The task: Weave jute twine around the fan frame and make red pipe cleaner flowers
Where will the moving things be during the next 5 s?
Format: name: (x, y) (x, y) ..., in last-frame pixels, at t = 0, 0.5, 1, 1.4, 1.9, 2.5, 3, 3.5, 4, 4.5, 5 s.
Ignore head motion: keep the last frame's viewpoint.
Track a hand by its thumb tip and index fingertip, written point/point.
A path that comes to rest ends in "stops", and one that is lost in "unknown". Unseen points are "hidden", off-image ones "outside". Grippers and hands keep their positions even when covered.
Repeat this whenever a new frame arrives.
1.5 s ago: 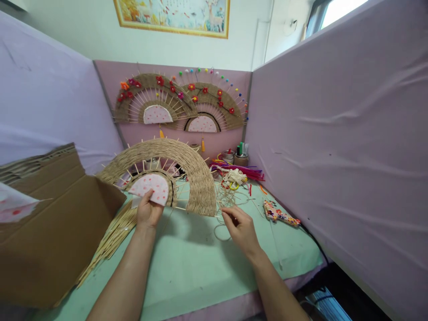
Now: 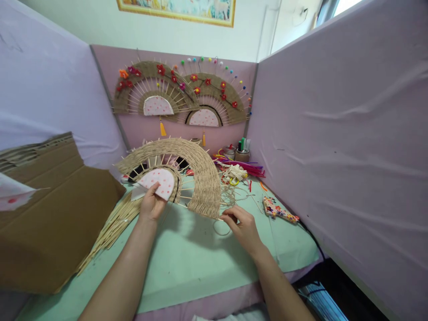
half-woven jute fan frame: (170, 166) (176, 170) (179, 175) (179, 175) (176, 185) (178, 187) (179, 193) (181, 196) (182, 201) (183, 203) (183, 205)
left hand: (160, 183)/(158, 174) (164, 185)/(164, 175) (163, 185)/(163, 175) (158, 183)/(161, 173) (152, 190)/(157, 180) (152, 190)/(157, 182) (155, 193)/(162, 185) (154, 196)/(161, 187) (153, 197)/(161, 190) stops
right hand: (223, 216)/(223, 218) (226, 218)/(225, 220) (224, 215)/(224, 218) (222, 205)/(223, 207) (214, 201)/(213, 202) (215, 199)/(214, 200) (220, 196)/(219, 197) (221, 195)/(219, 197) (221, 195)/(218, 197) (224, 193)/(221, 193) (226, 192)/(223, 193)

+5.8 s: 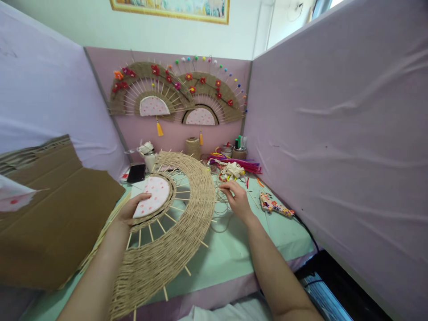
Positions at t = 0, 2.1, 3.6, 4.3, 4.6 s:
half-woven jute fan frame: (179, 206) (181, 206) (186, 209) (188, 211) (190, 215)
loose jute twine strand: (221, 207) (225, 196) (230, 196) stops
left hand: (152, 198)/(159, 192) (148, 196)/(157, 192) (159, 198)/(165, 194) (163, 201)/(169, 197) (166, 203)/(170, 193)
right hand: (223, 189)/(220, 190) (213, 160)/(212, 158) (217, 156)/(216, 155) stops

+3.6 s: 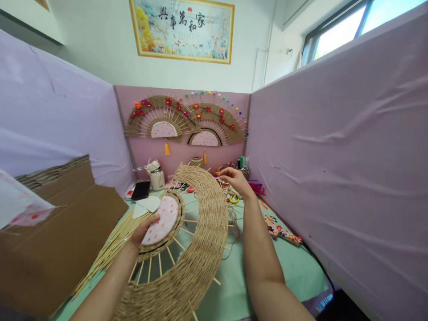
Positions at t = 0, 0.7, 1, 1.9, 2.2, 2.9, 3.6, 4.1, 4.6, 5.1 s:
half-woven jute fan frame: (188, 230) (189, 233) (192, 237) (190, 243) (189, 244) (192, 249) (195, 246) stops
loose jute twine strand: (233, 218) (234, 221) (235, 219) (234, 214) (233, 214) (235, 214) (200, 176) (200, 175) (204, 175) (197, 176)
left hand: (162, 217)/(168, 214) (166, 221)/(171, 216) (169, 223)/(173, 213) (162, 232)/(170, 218) (160, 231)/(166, 218) (161, 235)/(169, 220) (162, 234)/(171, 220) (161, 236)/(172, 221) (159, 234)/(171, 219) (161, 237)/(174, 223)
right hand: (220, 177)/(219, 176) (221, 177)/(220, 175) (222, 179)/(222, 176) (215, 182)/(216, 181) (215, 185)/(216, 183) (212, 180)/(210, 178) (201, 175)/(199, 171) (201, 174)/(202, 172) (203, 182)/(203, 181) (198, 177)/(198, 175)

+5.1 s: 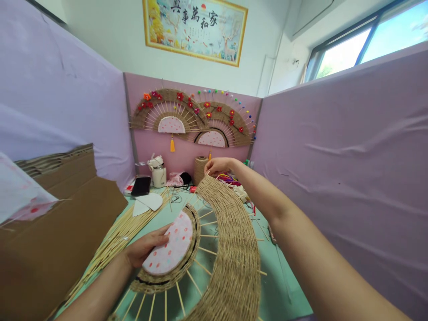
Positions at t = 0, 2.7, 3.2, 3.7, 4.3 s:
half-woven jute fan frame: (206, 251) (201, 245) (201, 244) (200, 243) (198, 238)
loose jute twine strand: (206, 176) hidden (219, 177) (223, 176) (225, 176)
left hand: (170, 239)/(180, 224) (168, 234)/(169, 217) (170, 232)/(169, 217) (169, 230)/(168, 217) (165, 229)/(164, 214)

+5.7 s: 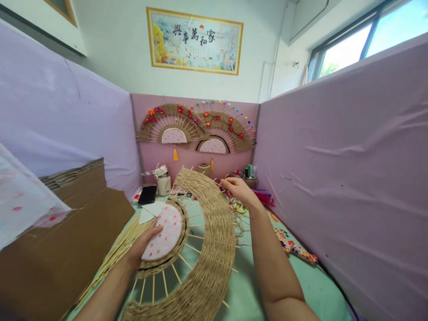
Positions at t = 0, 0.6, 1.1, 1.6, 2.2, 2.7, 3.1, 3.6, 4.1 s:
half-woven jute fan frame: (194, 239) (192, 233) (183, 229) (180, 228) (182, 229) (181, 226) (179, 224) stops
loose jute twine strand: (239, 223) (238, 226) (235, 223) (234, 224) (232, 226) stops
left hand: (165, 227)/(163, 214) (161, 224)/(157, 213) (153, 223)/(152, 215) (150, 225)/(152, 218) (152, 225)/(155, 217) (151, 223)/(154, 216) (149, 221)/(149, 211) (148, 221)/(151, 213) (148, 221)/(152, 214)
right hand: (221, 180)/(220, 188) (222, 184)/(218, 183) (218, 197)/(218, 198) (217, 209)/(210, 188) (211, 182)/(205, 180) (215, 181)/(210, 182) (214, 185)/(213, 186) (211, 189)/(209, 191) (211, 187)/(204, 182)

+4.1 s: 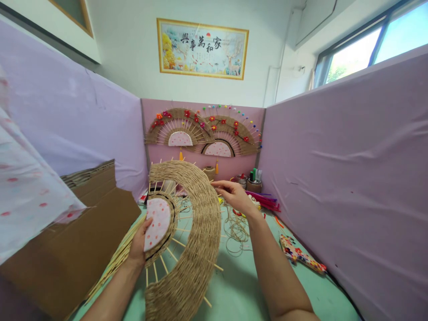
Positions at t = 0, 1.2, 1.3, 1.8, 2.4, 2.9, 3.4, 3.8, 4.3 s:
half-woven jute fan frame: (184, 224) (182, 219) (182, 218) (183, 209) (197, 212) (190, 207) (183, 201) (182, 200) (178, 200)
loose jute twine strand: (236, 230) (236, 233) (236, 232) (237, 236) (244, 239) (241, 239) (237, 238) stops
left hand: (154, 221)/(158, 215) (151, 220)/(155, 213) (151, 220)/(155, 213) (152, 211)/(157, 204) (174, 216)/(172, 207) (167, 216)/(169, 210) (159, 214)/(159, 208) stops
right hand: (217, 189)/(210, 185) (216, 195)/(212, 196) (217, 195)/(213, 197) (225, 197)/(222, 199) (235, 203)/(231, 199) (232, 206)/(229, 206) (230, 211)/(227, 211) (227, 213)/(223, 213) (223, 218)/(220, 219)

